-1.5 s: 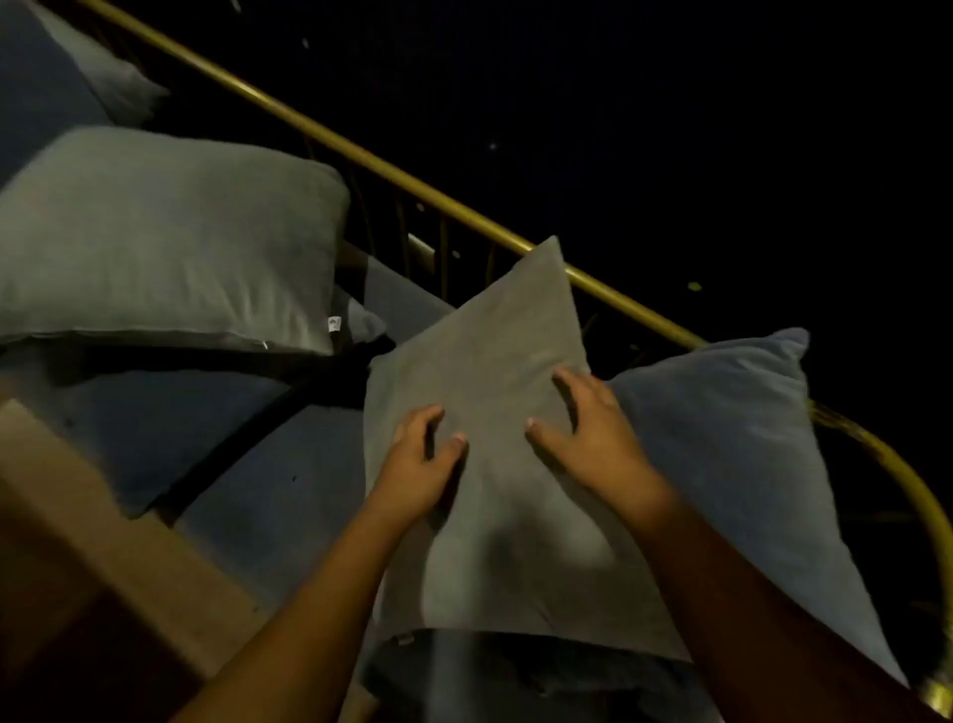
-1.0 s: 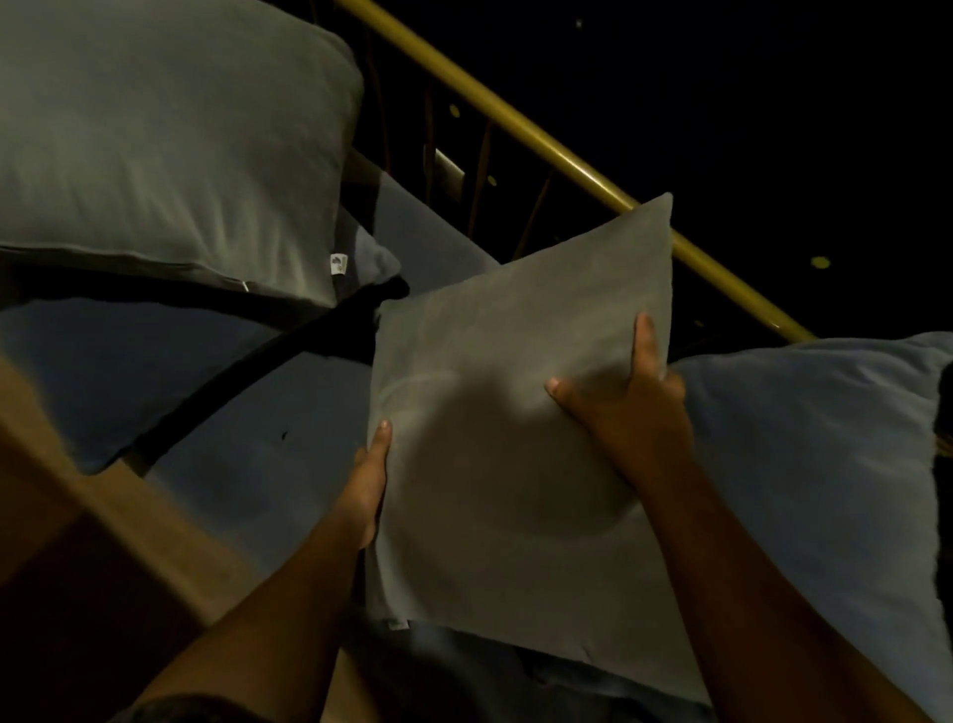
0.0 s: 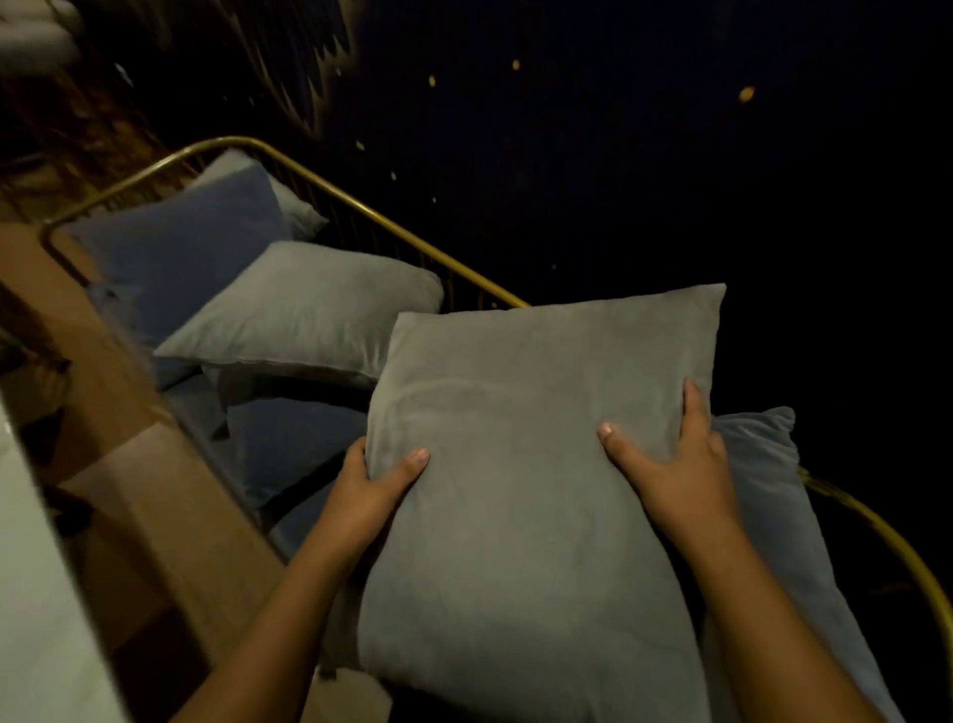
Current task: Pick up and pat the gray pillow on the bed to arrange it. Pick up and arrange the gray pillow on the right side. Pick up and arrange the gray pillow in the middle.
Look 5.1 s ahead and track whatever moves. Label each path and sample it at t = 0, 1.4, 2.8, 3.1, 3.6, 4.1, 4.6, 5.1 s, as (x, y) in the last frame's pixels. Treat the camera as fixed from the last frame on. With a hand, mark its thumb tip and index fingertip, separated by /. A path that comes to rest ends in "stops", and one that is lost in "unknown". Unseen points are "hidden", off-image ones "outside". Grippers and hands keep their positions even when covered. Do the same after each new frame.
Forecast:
gray square pillow: (536, 499) (336, 298) stops
blue-gray velvet pillow: (774, 537) (774, 537) (702, 566) (681, 576) (624, 682) (627, 673) (619, 683) (619, 683)
left hand: (425, 447)/(387, 428) (346, 245)/(358, 235) (705, 474)/(671, 448) (665, 473)/(624, 442) (603, 578)/(559, 566) (642, 622)/(638, 564) (550, 462)/(554, 430) (339, 250)/(345, 245)
right hand: (605, 428)/(693, 373) (391, 282)/(416, 267) (770, 636)/outside (790, 640)/(874, 716) (748, 682)/outside (710, 676)/(771, 703) (581, 483)/(593, 486) (369, 270)/(394, 261)

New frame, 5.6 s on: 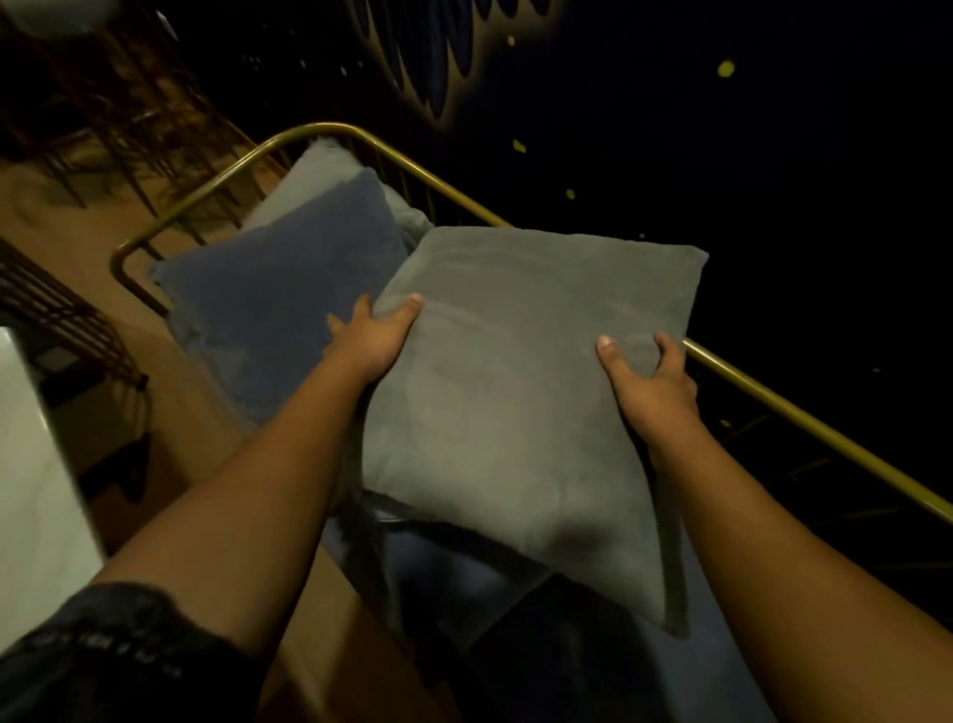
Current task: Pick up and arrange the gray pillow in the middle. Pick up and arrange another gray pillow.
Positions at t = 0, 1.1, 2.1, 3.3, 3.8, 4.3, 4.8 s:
gray square pillow: (521, 388) (876, 379) outside (933, 690) stops
gray square pillow: (612, 479) (612, 479) (612, 479) (612, 479) (612, 479) (490, 434) (483, 427)
left hand: (424, 288)/(373, 296) (836, 399)/(737, 357) outside (719, 619)/(716, 580) (505, 471)/(506, 443) (437, 363)/(412, 335) (429, 343)/(405, 327)
right hand: (603, 338)/(660, 330) outside outside (788, 653)/(793, 634) (604, 502)/(620, 479) (573, 378)/(613, 382) (597, 367)/(636, 416)

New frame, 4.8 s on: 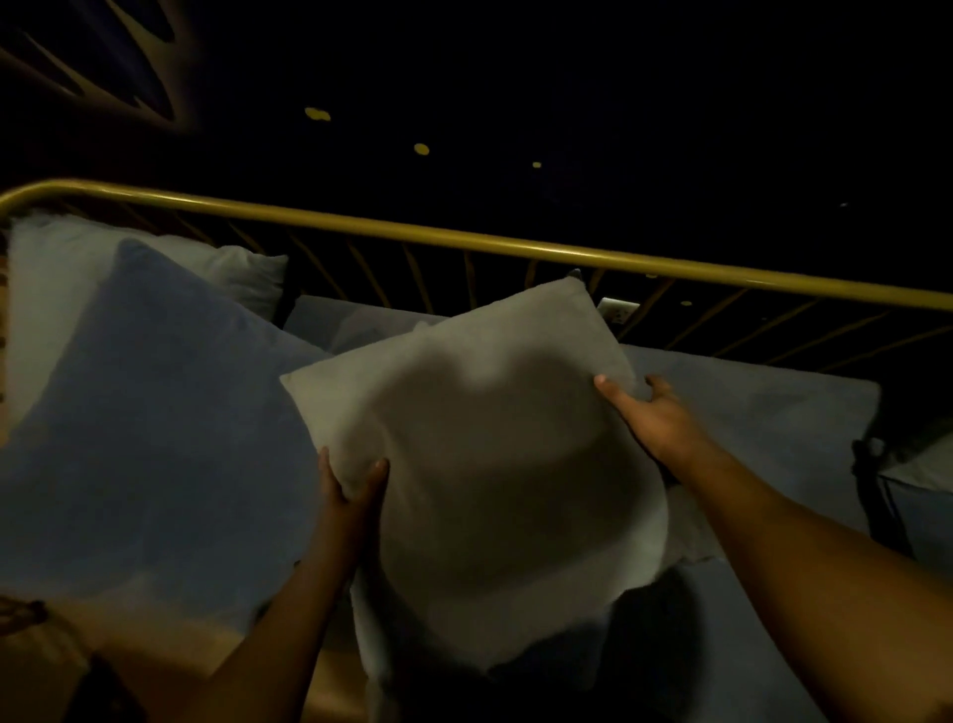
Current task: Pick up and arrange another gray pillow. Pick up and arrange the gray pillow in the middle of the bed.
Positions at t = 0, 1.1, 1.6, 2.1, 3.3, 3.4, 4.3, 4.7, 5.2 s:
gray square pillow: (491, 477) outside outside outside stops
blue-gray velvet pillow: (543, 663) (543, 663) (543, 663) (543, 663) (504, 493) (505, 493) (593, 537) (587, 548) (538, 534)
left hand: (388, 455)/(334, 435) outside outside outside (447, 437)/(403, 411) (455, 428)/(408, 409) (539, 518)/(501, 463) (521, 503)/(475, 482) (485, 522)/(427, 469)
right hand: (597, 369)/(639, 374) outside outside outside (586, 497)/(644, 479) (590, 489)/(648, 468) (656, 537)/(711, 494) (672, 528)/(743, 516) (615, 551)/(683, 513)

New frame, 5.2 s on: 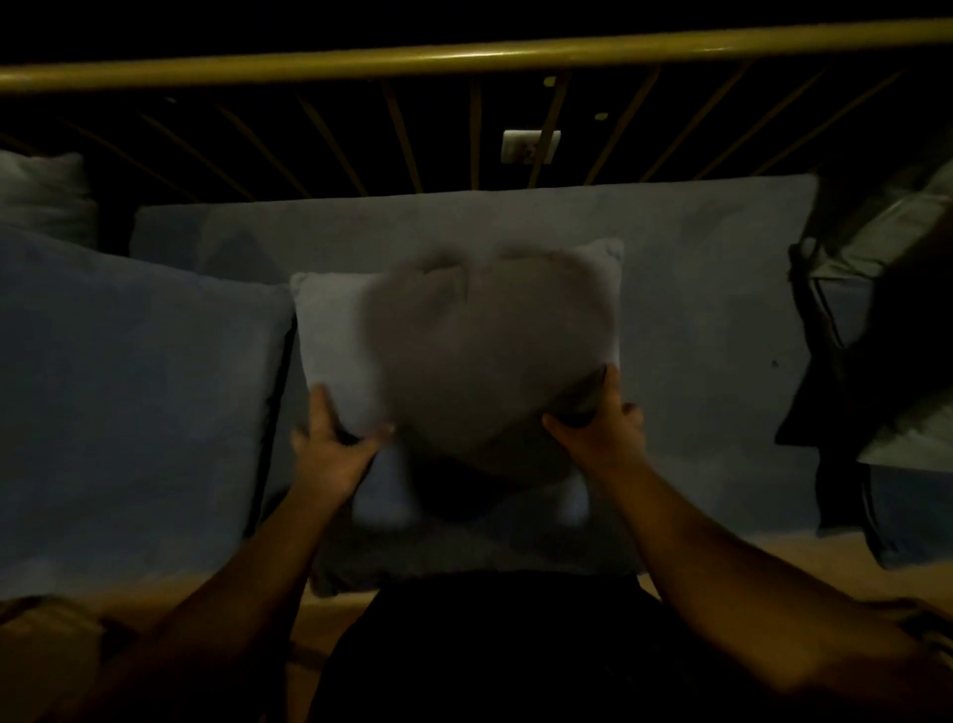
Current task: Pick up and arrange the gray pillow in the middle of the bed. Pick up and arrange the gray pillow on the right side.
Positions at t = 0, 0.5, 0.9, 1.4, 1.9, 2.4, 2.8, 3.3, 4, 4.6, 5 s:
gray square pillow: (916, 417) (916, 417) (916, 417) outside outside outside outside (876, 218) (441, 33) (430, 136) (425, 125)
left hand: (399, 419)/(327, 379) (546, 402)/(518, 356) outside outside outside outside outside outside/(882, 107) (218, 10)/outside (285, 159)/(186, 107) (332, 65)/outside
right hand: (545, 415)/(613, 360) (630, 394)/(630, 381) outside outside outside outside outside outside (578, 103)/outside (490, 170)/(623, 96) (427, 33)/outside

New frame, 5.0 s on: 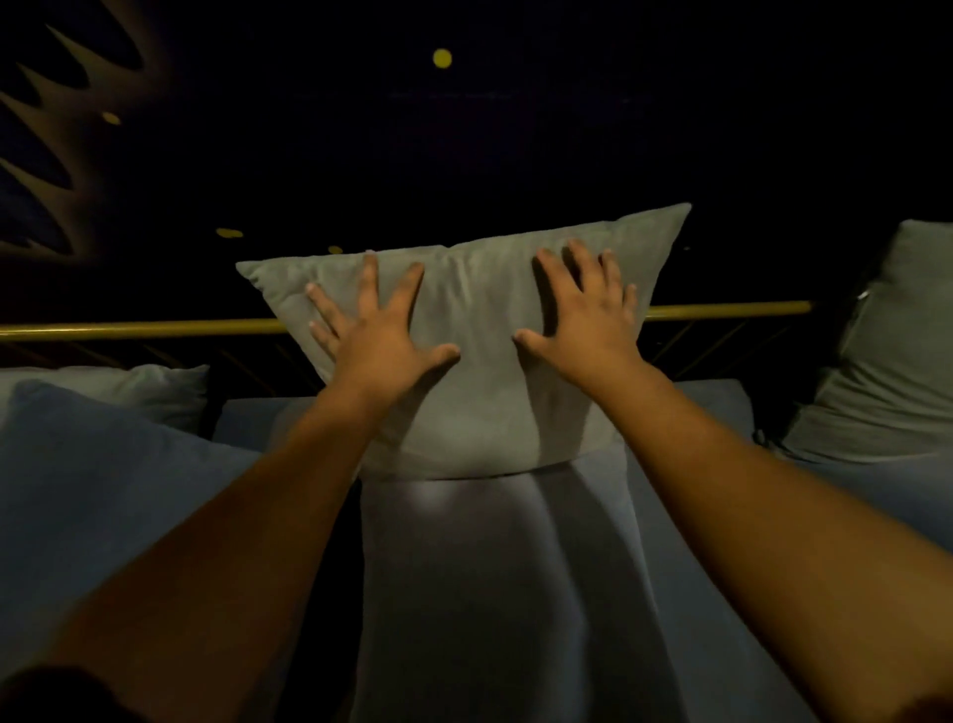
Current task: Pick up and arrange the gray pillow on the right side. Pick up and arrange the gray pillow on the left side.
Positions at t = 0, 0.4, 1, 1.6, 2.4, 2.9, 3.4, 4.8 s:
gray square pillow: (476, 350) (492, 373) (514, 374) stops
blue-gray velvet pillow: (97, 514) (97, 514) (97, 514) (53, 599) (129, 559) (71, 552) (68, 555) (479, 548)
left hand: (459, 344)/(414, 257) (488, 380)/(461, 302) (216, 518)/(218, 475) outside (14, 570)/outside outside outside (122, 564)/(146, 511)
right hand: (516, 329)/(545, 247) (536, 365)/(558, 296) (290, 489)/(315, 432) (79, 547)/(145, 488) (195, 532)/(274, 549) (151, 523)/(242, 497) (136, 530)/(261, 474) (155, 551)/(197, 495)

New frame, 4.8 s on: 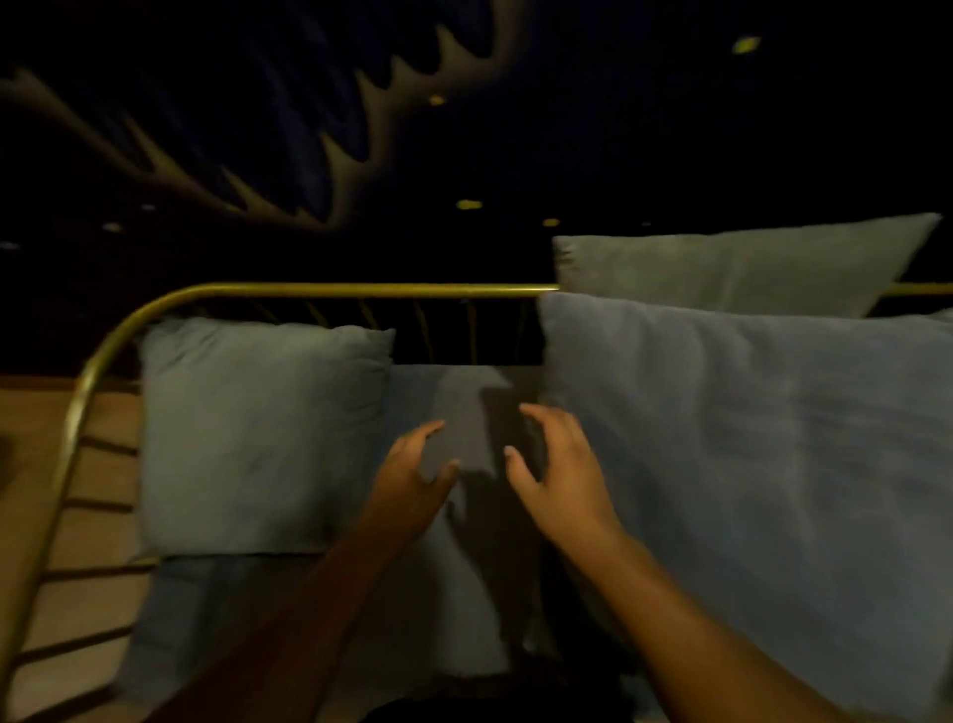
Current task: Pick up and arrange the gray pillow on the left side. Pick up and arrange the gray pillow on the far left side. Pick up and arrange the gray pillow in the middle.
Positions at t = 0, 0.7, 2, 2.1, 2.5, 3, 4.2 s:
blue-gray velvet pillow: (759, 484) (759, 484) (759, 484) (759, 484) (759, 484) (759, 484) (552, 450)
light gray pillow: (261, 440) (227, 401) (223, 538) stops
left hand: (464, 461)/(441, 430) (207, 424)/(165, 411) (192, 565)/(148, 554) (202, 568)/(165, 550) (292, 493)/(287, 466) (645, 472)/(606, 393) (434, 402)/(373, 370)
right hand: (509, 448)/(518, 410) (301, 408)/(344, 377) (279, 556)/(334, 513) (295, 553)/(338, 517) (343, 493)/(359, 458) (751, 450)/(778, 418) (711, 441)/(774, 417)

